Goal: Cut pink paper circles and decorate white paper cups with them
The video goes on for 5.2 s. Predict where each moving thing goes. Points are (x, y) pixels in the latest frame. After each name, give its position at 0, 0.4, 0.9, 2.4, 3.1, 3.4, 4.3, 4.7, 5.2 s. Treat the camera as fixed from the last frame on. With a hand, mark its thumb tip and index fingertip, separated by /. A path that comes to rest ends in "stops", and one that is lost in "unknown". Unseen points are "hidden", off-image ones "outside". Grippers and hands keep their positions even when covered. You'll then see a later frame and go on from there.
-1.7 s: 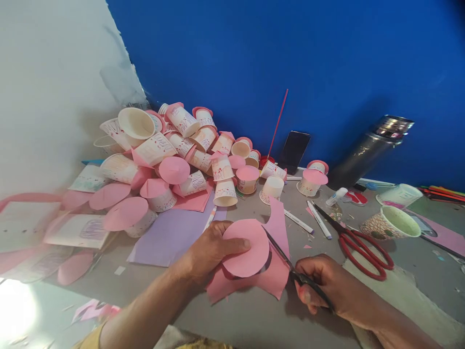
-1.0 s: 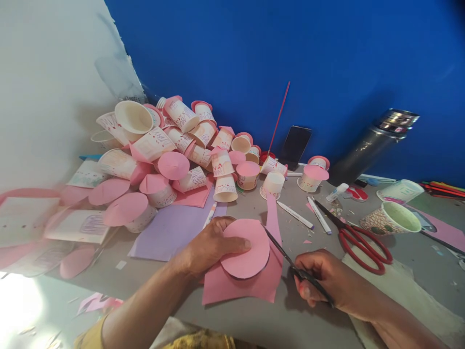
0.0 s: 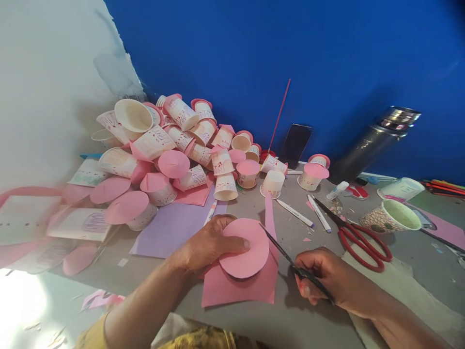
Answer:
pink paper circle: (244, 248) (243, 250) (244, 255) (246, 249) (275, 223) (286, 226) (292, 230) (287, 216) (289, 226)
pink paper sheet: (241, 284) (240, 287) (240, 294) (248, 292) stops
black-handled scissors: (293, 265) (293, 266) (293, 268) (294, 257) (316, 231) (321, 225) (325, 221) (332, 221) (314, 230)
left hand: (253, 249)/(251, 245) (254, 250)/(253, 247) (255, 254)/(249, 259) (254, 247)/(254, 246) (283, 219)/(275, 229) (296, 223)/(291, 242) (280, 248)/(292, 232) (282, 224)/(281, 224) (290, 233)/(279, 211)
right hand: (294, 291)/(309, 296) (295, 291)/(310, 296) (293, 301)/(309, 297) (295, 282)/(300, 285) (312, 246)/(297, 247) (302, 238)/(304, 236) (307, 230)/(311, 234) (308, 238)/(302, 216) (293, 239)/(299, 228)

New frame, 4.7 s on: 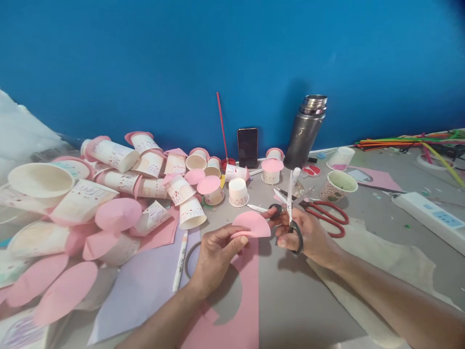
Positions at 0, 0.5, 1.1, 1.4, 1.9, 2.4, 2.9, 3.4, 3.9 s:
pink paper circle: (252, 225) (258, 233) (257, 238) (258, 239) (259, 241) (257, 244) (258, 247) (260, 244) (259, 240)
black-handled scissors: (289, 215) (280, 227) (277, 230) (277, 230) (277, 230) (276, 232) (273, 233) (275, 233) (281, 224)
left hand: (248, 236)/(250, 235) (258, 243)/(246, 221) (258, 240)/(253, 244) (258, 242)/(255, 248) (260, 246)/(256, 249) (262, 253)/(254, 237) (257, 259)/(252, 233) (264, 254)/(252, 229) (259, 252)/(248, 230)
right hand: (272, 241)/(267, 218) (264, 245)/(268, 230) (266, 249)/(270, 238) (267, 247)/(279, 242) (268, 249)/(277, 243) (265, 254)/(274, 246) (267, 257)/(276, 248) (266, 257)/(275, 246) (271, 249)/(275, 238)

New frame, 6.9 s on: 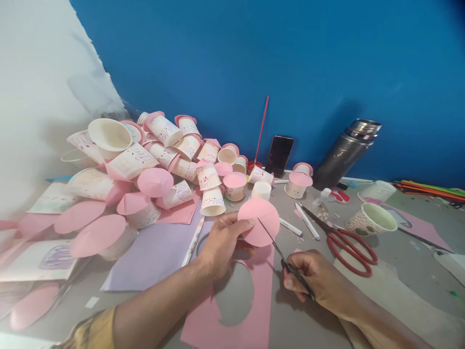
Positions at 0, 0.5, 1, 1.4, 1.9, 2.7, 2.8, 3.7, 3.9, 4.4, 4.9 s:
pink paper circle: (259, 222) (257, 224) (259, 225) (261, 226) (251, 214) (288, 277) (297, 292) (270, 238) (279, 251) (279, 254) (277, 255)
black-handled scissors: (284, 260) (284, 262) (285, 263) (285, 264) (290, 252) (271, 236) (270, 243) (282, 238) stops
left hand: (254, 220)/(258, 228) (258, 222)/(260, 228) (259, 223)/(261, 230) (260, 224)/(263, 230) (252, 213)/(252, 221) (290, 271)/(295, 269) (295, 286)/(296, 282) (271, 239)/(267, 243) (281, 253)/(275, 254) (287, 259)/(279, 254) (277, 265)/(272, 263)
right hand: (275, 278)/(303, 295) (275, 280)/(301, 294) (279, 282)/(301, 297) (290, 283)/(305, 303) (285, 270)/(300, 286) (279, 281)/(279, 274) (277, 275)/(279, 276) (295, 241)/(287, 249) (295, 246)/(300, 259) (285, 253)/(295, 256) (288, 250)/(294, 254)

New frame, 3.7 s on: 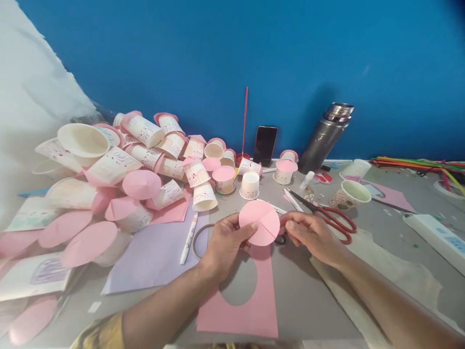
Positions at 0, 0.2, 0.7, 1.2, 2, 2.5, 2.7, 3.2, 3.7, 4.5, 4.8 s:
pink paper circle: (259, 223) (268, 233) (268, 235) (268, 237) (258, 232) (268, 254) (265, 253) (269, 257) (270, 258) (273, 263) (273, 262)
left hand: (260, 223)/(258, 228) (270, 234)/(266, 236) (275, 238)/(269, 236) (268, 246)/(264, 245) (273, 235)/(266, 231) (274, 254)/(277, 237) (267, 245)/(270, 238) (269, 246)/(266, 232) (267, 247)/(262, 240) (271, 249)/(264, 260) (273, 246)/(259, 262)
right hand: (282, 222)/(277, 231) (282, 226)/(288, 237) (274, 234)/(284, 235) (277, 231)/(283, 234) (270, 240)/(273, 232) (279, 253)/(292, 255) (273, 251)/(285, 254) (275, 248)/(289, 252) (271, 250)/(290, 255) stops

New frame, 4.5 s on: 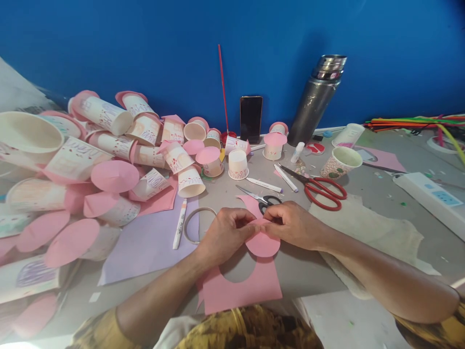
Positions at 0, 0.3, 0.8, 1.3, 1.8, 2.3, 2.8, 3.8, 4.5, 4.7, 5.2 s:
pink paper circle: (262, 238) (262, 237) (261, 237) (262, 235) (260, 233) (255, 223) (259, 228) (248, 221) (239, 207) (240, 207) (243, 215)
white glue stick: (297, 153) (297, 153) (297, 153) (297, 153) (297, 153) (297, 153) (297, 153) (296, 153) (262, 200) (262, 199) (266, 202)
left hand: (259, 225)/(253, 237) (261, 222)/(249, 239) (260, 224)/(247, 239) (259, 225)/(253, 236) (257, 223)/(253, 233) (254, 215)/(251, 223) (260, 220)/(258, 227) (247, 209)/(241, 223) (235, 201)/(235, 209) (237, 198)/(237, 208) (238, 204)/(242, 211)
right hand: (261, 226)/(278, 232) (261, 226)/(277, 231) (260, 228)/(276, 232) (263, 225)/(278, 230) (260, 222)/(277, 230) (267, 212)/(270, 221) (265, 214)/(270, 211) (295, 153)/(301, 142) (258, 205)/(257, 201) (256, 203)/(262, 201) (254, 208)/(260, 202)

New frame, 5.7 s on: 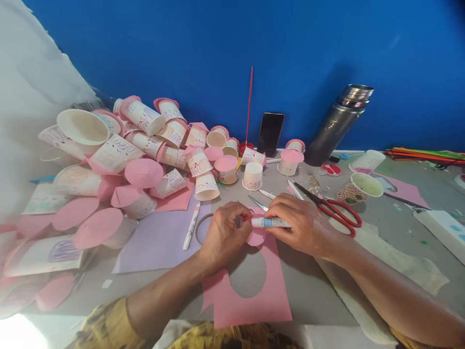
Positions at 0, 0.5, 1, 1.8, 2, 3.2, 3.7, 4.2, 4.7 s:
white glue stick: (270, 222) (269, 224) (280, 214) (271, 226) (273, 223) (283, 218) (289, 212) (288, 216) (287, 219)
left hand: (245, 222)/(252, 225) (252, 221)/(253, 230) (256, 216)/(255, 223) (251, 221)/(257, 226) (253, 221)/(254, 226) (258, 221)/(254, 233) (259, 227)/(252, 237) stops
right hand: (264, 224)/(268, 224) (264, 225)/(264, 225) (274, 219)/(277, 215) (265, 228)/(265, 226) (268, 227)/(268, 223) (261, 221)/(271, 229) (267, 216)/(269, 222) (266, 223)/(270, 226) (265, 226)/(269, 227)

